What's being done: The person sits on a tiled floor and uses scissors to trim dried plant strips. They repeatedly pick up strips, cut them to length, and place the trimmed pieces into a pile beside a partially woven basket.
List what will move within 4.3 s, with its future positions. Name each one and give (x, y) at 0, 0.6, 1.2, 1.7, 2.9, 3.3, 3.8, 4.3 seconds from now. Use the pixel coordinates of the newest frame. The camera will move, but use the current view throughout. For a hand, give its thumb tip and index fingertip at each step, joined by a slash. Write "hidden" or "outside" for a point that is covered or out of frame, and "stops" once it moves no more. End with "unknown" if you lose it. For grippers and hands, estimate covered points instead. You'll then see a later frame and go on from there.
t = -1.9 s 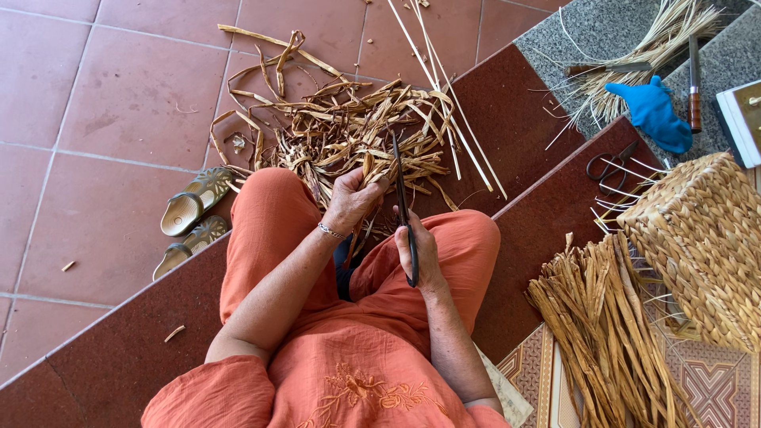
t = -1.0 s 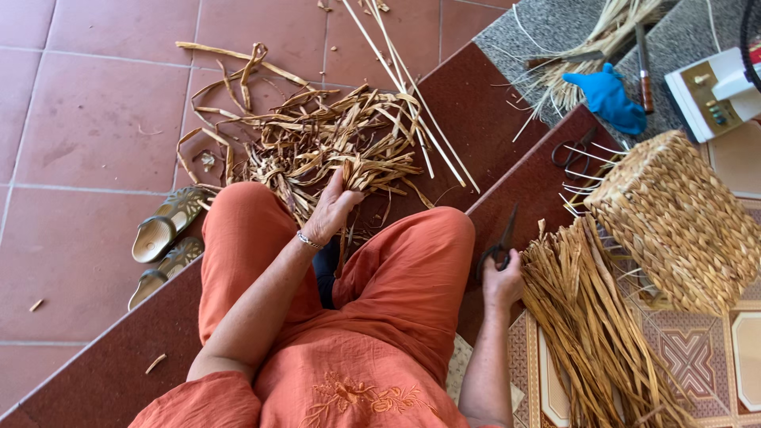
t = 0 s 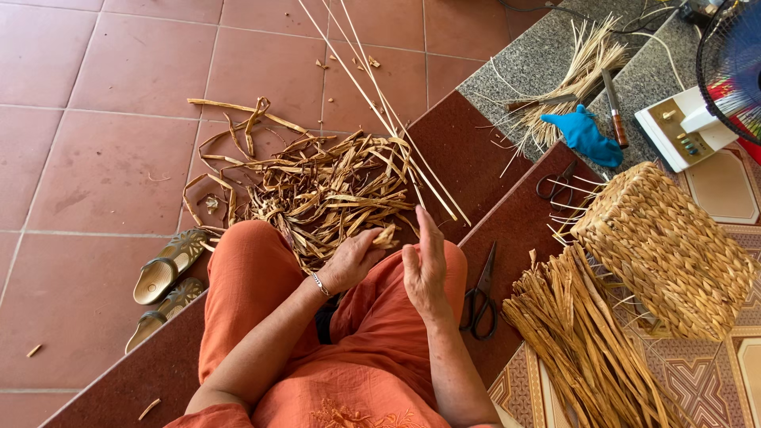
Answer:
bunch of dried plant strips: (380, 238) (382, 235) (389, 240) (399, 227) (343, 229) (338, 200) (365, 149) (365, 162)
left hand: (384, 251)/(384, 228) (382, 253)/(377, 219) (379, 261)/(391, 218) (368, 237)/(397, 248) (333, 154)/(346, 156) (351, 137)/(361, 144) (358, 142)/(372, 167) (348, 159)/(340, 176)
right hand: (408, 248)/(417, 215) (373, 254)/(377, 236) (381, 244)/(374, 230) (427, 223)/(413, 216) (362, 324)/(371, 329) (320, 310)/(329, 305) (474, 282)/(479, 277) (473, 304)/(491, 299)

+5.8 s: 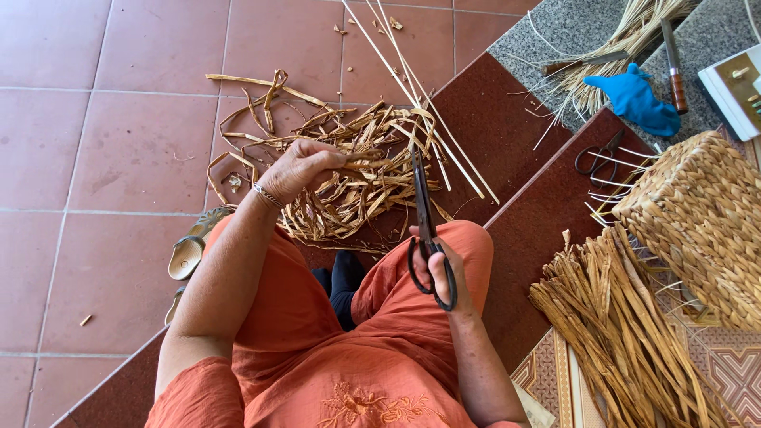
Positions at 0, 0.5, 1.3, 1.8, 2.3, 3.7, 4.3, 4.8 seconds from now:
large black scissors: (427, 232) (386, 241) (472, 227) (508, 268) (505, 270) stops
bunch of dried plant strips: (354, 160) (355, 178) (327, 137) (340, 120) (386, 121) (610, 350) hidden hidden
left hand: (339, 158)/(344, 170) (339, 169)/(337, 184) (315, 132)/(340, 151) (339, 133)/(344, 105) (380, 147)/(387, 117) (392, 167)/(391, 143) (392, 169)/(391, 153) (382, 164)/(383, 153)
right hand: (435, 257)/(413, 231) (424, 254)/(364, 238) (458, 244)/(456, 235) (495, 285)/(519, 273) (496, 286)/(515, 277) (707, 419)/(703, 416) (632, 397)/(626, 403) (560, 313)/(557, 302)

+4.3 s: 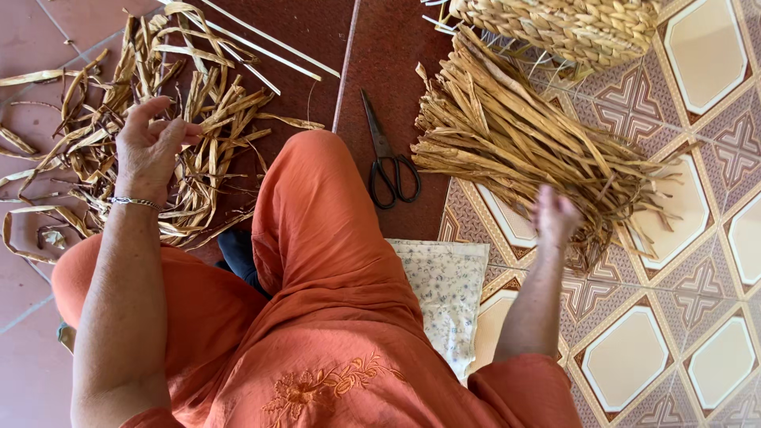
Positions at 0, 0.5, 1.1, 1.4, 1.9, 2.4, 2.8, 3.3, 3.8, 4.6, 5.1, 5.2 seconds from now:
bunch of dried plant strips: hidden hidden hidden hidden (188, 132) (212, 162) (235, 161) (239, 142) (352, 145) (257, 191) (245, 185) (250, 180)
left hand: (180, 123)/(165, 101) (170, 121)/(162, 105) (204, 144)/(199, 102) (221, 160)/(213, 151) (206, 160)/(201, 156) (189, 169)/(187, 165) (239, 179)/(233, 171) (235, 186)/(202, 150) (132, 174)/(116, 166) (134, 146)/(151, 163) (243, 215)/(245, 206) (248, 219)/(242, 206)
right hand: (543, 188)/(540, 196) (458, 151)/(451, 141) (392, 149)/(392, 143) (302, 162)/(298, 163) (222, 161)/(220, 149) (260, 123)/(253, 133) (240, 144)/(232, 126) (287, 108)/(276, 121) (535, 75)/(486, 102) (233, 137)/(225, 140) (234, 131)/(217, 129) (238, 129)/(224, 124)

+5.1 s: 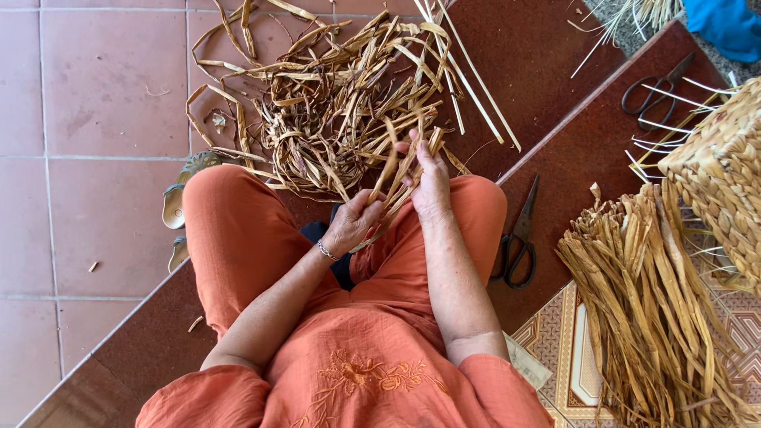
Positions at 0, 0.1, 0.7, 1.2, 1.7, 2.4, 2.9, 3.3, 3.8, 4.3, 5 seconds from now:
large black scissors: (518, 235) (518, 235) (518, 235) (518, 235) (518, 235) (518, 235) (519, 232) (544, 231) (394, 204) (397, 198) (389, 213)
bunch of dried plant strips: (398, 184) (403, 183) (400, 180) (375, 182) (387, 183) (376, 165) (347, 161) (344, 160) (345, 163) (350, 162) (344, 156)
left hand: (380, 205)/(384, 199) (378, 209)/(379, 196) (378, 209)/(381, 193) (362, 166)/(373, 157) (381, 178)/(385, 166) (382, 166)/(390, 166) (364, 148)/(367, 140) (357, 148)/(362, 145) (360, 158)/(364, 157) (367, 162)/(369, 159) (356, 151)/(362, 146)
right hand: (425, 142)/(411, 132) (429, 143)/(418, 132) (404, 148)/(400, 144) (376, 184)/(371, 177) (394, 164)/(375, 150) (460, 188)/(446, 161) (505, 260)/(527, 249) (531, 231)/(534, 221) (402, 215)/(388, 179) (398, 213)/(392, 184) (392, 229)/(381, 199)

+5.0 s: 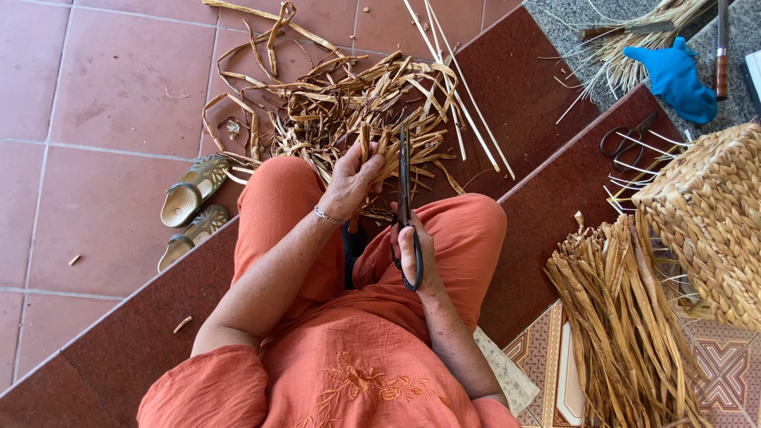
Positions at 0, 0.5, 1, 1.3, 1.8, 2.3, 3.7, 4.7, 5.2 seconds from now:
large black scissors: (405, 214) (404, 213) (400, 216) (401, 211) (404, 209) (409, 209) (447, 201) (530, 247) (515, 257)
bunch of dried plant strips: (367, 160) (371, 158) (361, 159) (365, 160) (368, 162) (373, 164) (376, 174) (358, 139) (383, 95)
left hand: (379, 156)/(384, 153) (383, 160)/(386, 154) (383, 164)/(378, 157) (387, 167)/(383, 161) (389, 166)/(387, 165) (389, 166)/(389, 168) (392, 184)/(396, 160) (364, 119)/(377, 111) (393, 1)/(402, 19)
right hand: (408, 228)/(395, 204) (403, 229)/(400, 199) (396, 228)/(395, 200) (396, 221)/(391, 202) (404, 221)/(396, 198) (404, 218)/(394, 206) (434, 210)/(428, 197) (512, 258)/(542, 252) (497, 273)/(525, 261)

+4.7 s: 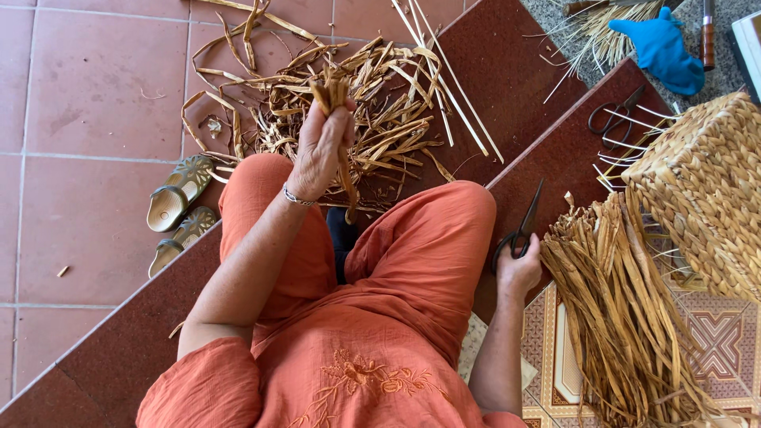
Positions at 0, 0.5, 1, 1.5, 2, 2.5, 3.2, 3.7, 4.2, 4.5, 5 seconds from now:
large black scissors: (522, 231) (507, 242) (507, 243) (523, 244) (523, 244) (523, 244) (523, 244) (523, 244) (508, 247) (529, 250) (394, 218)
bunch of dried plant strips: (338, 131) (352, 83) (357, 83) (422, 55) (235, 54) (224, 90) (365, 130) (338, 106) (337, 110) (329, 103) (341, 99)
left hand: (342, 109)/(355, 101) outside outside (444, 33)/(440, 21) outside (50, 45)/(68, 48) (357, 113)/(374, 120) (335, 108)/(341, 110) (329, 103)/(327, 111) (319, 97)/(321, 103) (330, 98)/(335, 101)
right hand: (504, 242)/(535, 235) (491, 258)/(518, 244) (494, 255)/(518, 242) (398, 136)/(397, 90) (375, 138)/(362, 139) (405, 119)/(408, 113) (374, 130)/(376, 126) (515, 188)/(517, 184) (485, 268)/(509, 257) (509, 245)/(523, 243) (418, 213)/(362, 204)

